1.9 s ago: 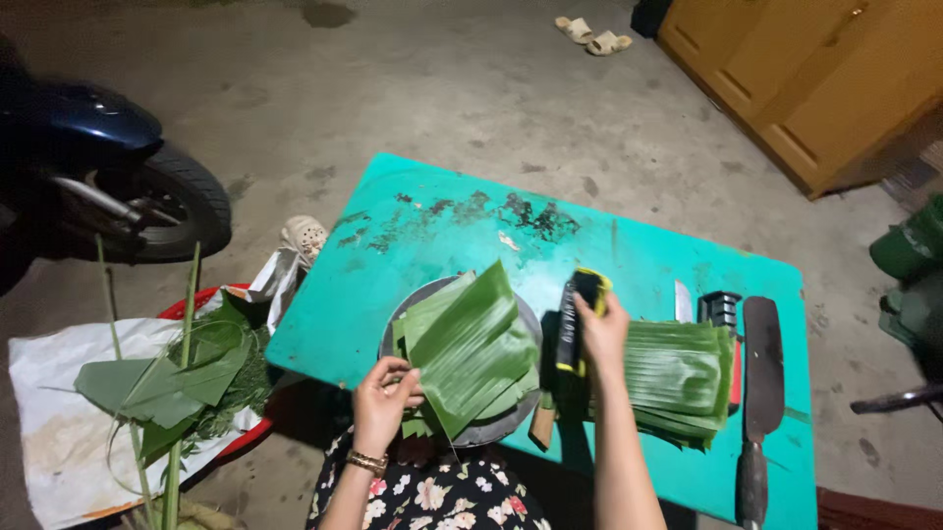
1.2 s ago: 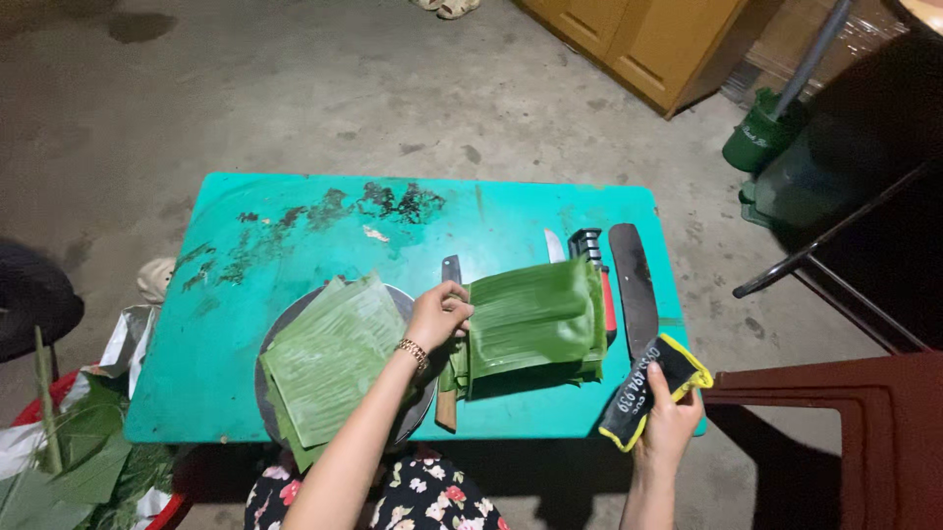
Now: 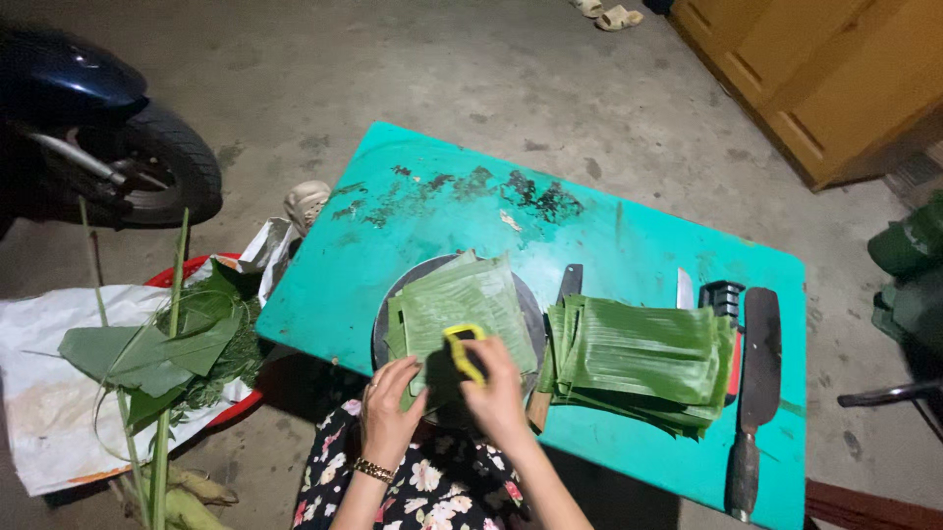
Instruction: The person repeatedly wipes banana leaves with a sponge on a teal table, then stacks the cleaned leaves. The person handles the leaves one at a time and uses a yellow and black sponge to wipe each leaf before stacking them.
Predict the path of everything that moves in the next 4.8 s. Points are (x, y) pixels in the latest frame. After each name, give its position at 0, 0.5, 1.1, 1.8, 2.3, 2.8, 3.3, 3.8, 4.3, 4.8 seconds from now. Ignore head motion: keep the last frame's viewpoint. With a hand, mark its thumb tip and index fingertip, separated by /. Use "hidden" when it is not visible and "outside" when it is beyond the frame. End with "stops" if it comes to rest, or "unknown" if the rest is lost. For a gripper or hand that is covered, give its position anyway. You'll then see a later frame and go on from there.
yellow and black sponge cloth: (463, 355) (416, 307) (410, 329) (418, 360) (457, 308) (493, 360) (454, 390) (489, 392) (582, 393) (579, 383)
green banana leaf piece: (457, 321) (458, 323) (459, 322) (453, 327) (445, 335) (454, 335) (458, 340) (457, 344) (469, 362) (470, 347)
left hand: (424, 396)/(416, 370) (412, 387)/(410, 381) (411, 392)/(409, 388) (409, 393)/(399, 387) (416, 393)/(431, 383) (415, 392)/(432, 382) (411, 390)/(425, 377) (408, 377)/(419, 363) (391, 356)/(397, 344) (431, 349)/(429, 346)
right hand: (466, 380)/(466, 343) (425, 321)/(418, 291) (421, 339)/(407, 316) (427, 373)/(415, 341) (459, 331)/(461, 295) (501, 383)/(502, 337) (465, 420)/(458, 371) (499, 419)/(490, 374) (575, 369)/(569, 365) (581, 353)/(563, 352)

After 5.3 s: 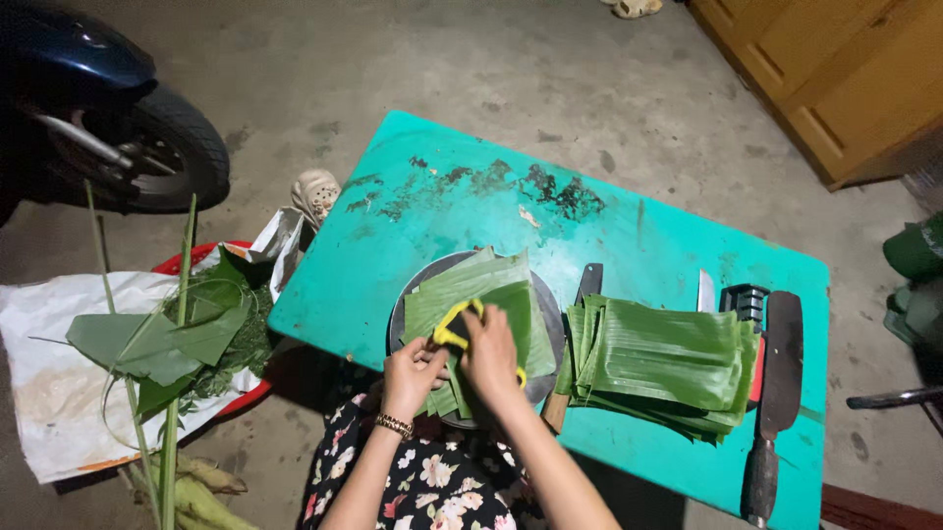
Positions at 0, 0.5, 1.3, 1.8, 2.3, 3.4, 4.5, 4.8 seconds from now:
yellow and black sponge cloth: (464, 330) (488, 330) (518, 290) (658, 407) (748, 498) (667, 355) (460, 314) (449, 374)
green banana leaf piece: (486, 346) (480, 354) (480, 356) (516, 356) (667, 362) (646, 346) stops
green banana leaf piece: hidden hidden hidden hidden (515, 339) (515, 339) (489, 322) (481, 322)
left hand: (444, 353)/(441, 350) (442, 353)/(442, 352) (442, 352)/(442, 352) (462, 351)/(459, 338) (624, 333)/(620, 323) (511, 361)/(507, 347) (451, 406)/(450, 385) (443, 411)/(438, 400)
right hand: (474, 353)/(469, 313) (495, 355)/(493, 313) (521, 308)/(523, 277) (655, 384)/(654, 376) (751, 471)/(751, 467) (660, 366)/(672, 340) (468, 331)/(460, 294) (457, 393)/(443, 352)

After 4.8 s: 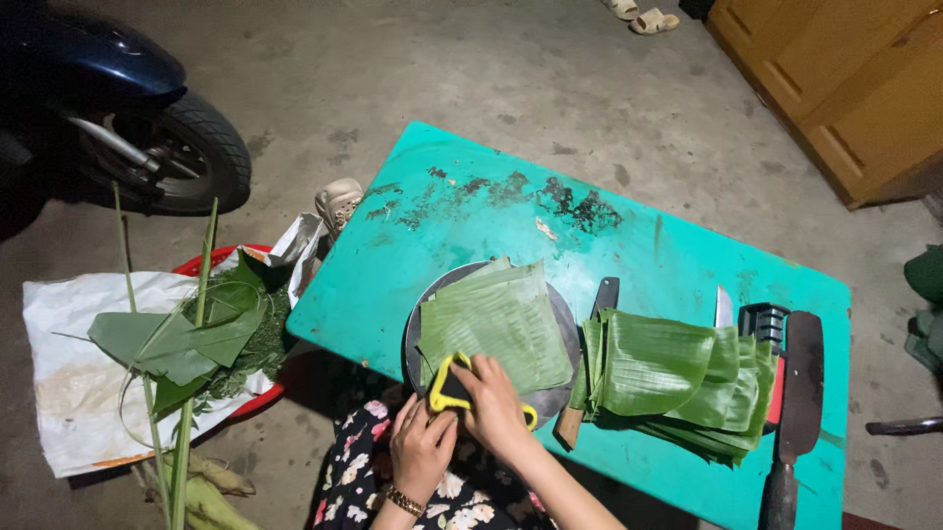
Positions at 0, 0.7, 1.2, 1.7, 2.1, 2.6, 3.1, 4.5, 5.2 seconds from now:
yellow and black sponge cloth: (460, 387) (442, 381) (438, 355) (516, 324) (459, 413) (512, 357) (481, 314) (505, 329) (472, 401)
green banana leaf piece: (494, 336) (497, 336) (495, 335) (477, 353) (496, 345) (490, 348) (485, 350) (487, 368) (511, 353)
left hand: (452, 424)/(448, 413) (445, 426)/(443, 418) (454, 422)/(446, 424) (464, 418)/(451, 423) (451, 427)/(445, 413) (463, 421)/(455, 427) (462, 419)/(454, 425) (444, 328)/(436, 330) (449, 328)/(446, 331)
right hand: (468, 406)/(454, 365) (453, 399)/(439, 367) (451, 368)/(435, 339) (520, 344)/(520, 311) (474, 429)/(454, 389) (518, 379)/(509, 347) (494, 328)/(484, 300) (519, 362)/(505, 317) (492, 417)/(460, 379)

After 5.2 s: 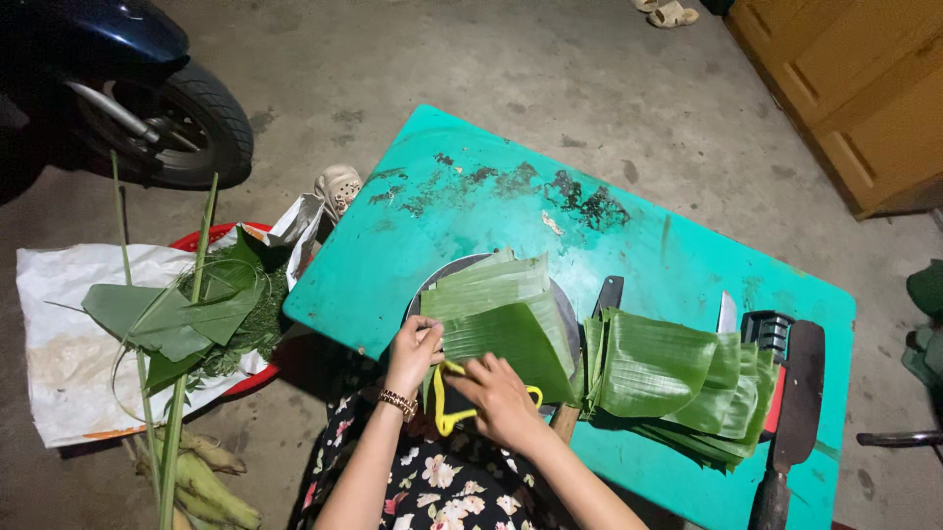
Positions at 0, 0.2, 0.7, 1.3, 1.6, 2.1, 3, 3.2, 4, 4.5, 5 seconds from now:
yellow and black sponge cloth: (461, 397) (478, 418) (469, 340) (611, 382) (718, 521) (762, 486) (666, 386) (668, 383) (507, 351) (542, 315) (436, 370)
green banana leaf piece: (504, 350) (505, 352) (517, 350) (528, 357) (657, 366) (682, 388) (660, 381) (685, 385) stops
left hand: (442, 322)/(440, 324) (442, 324)/(440, 326) (456, 344)/(447, 323) (467, 331)/(456, 315) (586, 321)/(576, 304) (631, 347)/(619, 332) (631, 397)/(631, 344) (625, 388)/(616, 345) (459, 413)/(456, 397) (459, 410)/(456, 401) (446, 419)/(442, 408)
right hand: (481, 414)/(451, 374) (503, 431)/(463, 401) (478, 364)/(473, 322) (607, 402)/(616, 369) (712, 498)/(721, 482) (756, 510)/(773, 458) (669, 369)/(675, 363) (671, 366)/(680, 357) (517, 382)/(508, 337) (544, 337)/(548, 302) (447, 389)/(437, 348)

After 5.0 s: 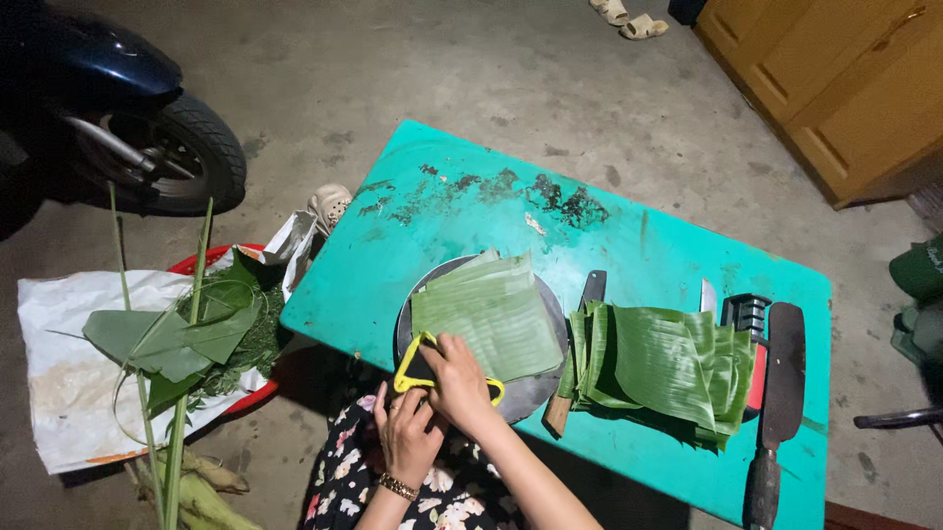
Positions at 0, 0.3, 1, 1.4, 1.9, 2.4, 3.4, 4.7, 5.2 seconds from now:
yellow and black sponge cloth: (426, 367) (451, 398) (494, 313) (536, 321) (462, 394) (544, 379) (513, 312) (533, 299) (535, 302)
green banana leaf piece: (479, 327) (477, 331) (461, 338) (472, 339) (484, 330) (494, 345) (479, 349) (481, 352) (446, 308)
left hand: (439, 416)/(434, 405) (443, 415)/(432, 395) (453, 403)/(431, 396) (455, 405)/(430, 351) (432, 387)/(433, 329) (440, 351)/(436, 342) (457, 397)/(457, 389) (467, 375)/(448, 340) (408, 348)/(404, 315)
right hand: (437, 384)/(425, 345) (463, 416)/(444, 376) (504, 332)/(495, 299) (539, 340)/(543, 305) (478, 418)/(465, 371) (544, 398)/(541, 360) (521, 334)/(513, 298) (535, 320)/(534, 286) (534, 322)/(535, 292)

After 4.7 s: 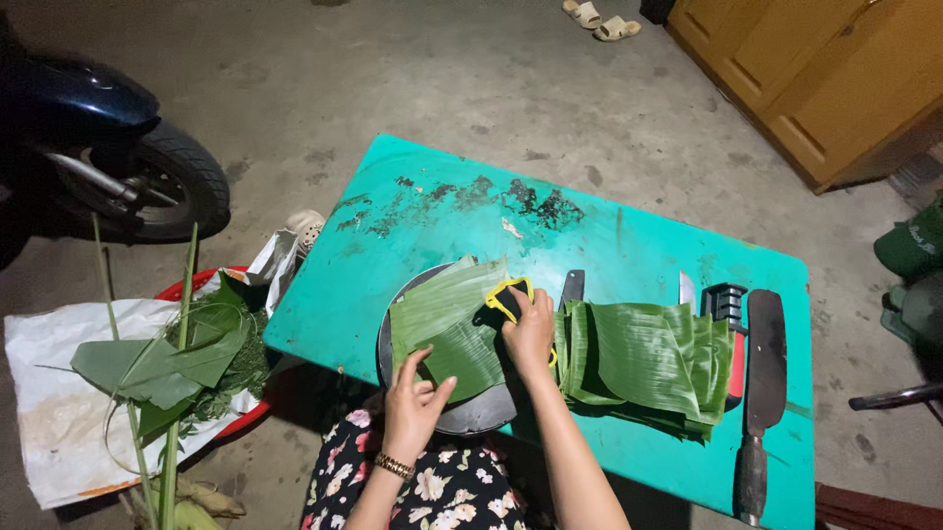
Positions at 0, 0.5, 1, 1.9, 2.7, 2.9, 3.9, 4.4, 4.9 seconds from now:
yellow and black sponge cloth: (511, 302) (514, 305) (501, 312) (510, 310) (465, 347) (429, 374) (414, 350) (434, 411) (438, 354)
green banana leaf piece: (463, 358) (422, 316) (669, 341) (643, 355) stops
green banana leaf piece: hidden (466, 343) (466, 343) (466, 343) (466, 343) (455, 326) (454, 326) (450, 339) (464, 334)
left hand: (449, 381)/(429, 348) (386, 358)/(379, 325) (611, 350)/(614, 319) (456, 364)/(453, 345) (430, 405)/(421, 395) (424, 404)/(419, 393) (425, 412)/(407, 395) (426, 425)/(407, 394) (430, 416)/(421, 388)
right hand: (515, 322)/(511, 289) (514, 325)/(513, 294) (495, 322)/(504, 293) (515, 329)/(514, 299) (474, 375)/(467, 335) (439, 392)/(429, 354) (429, 366)/(413, 332) (451, 428)/(426, 389) (451, 379)/(444, 332)

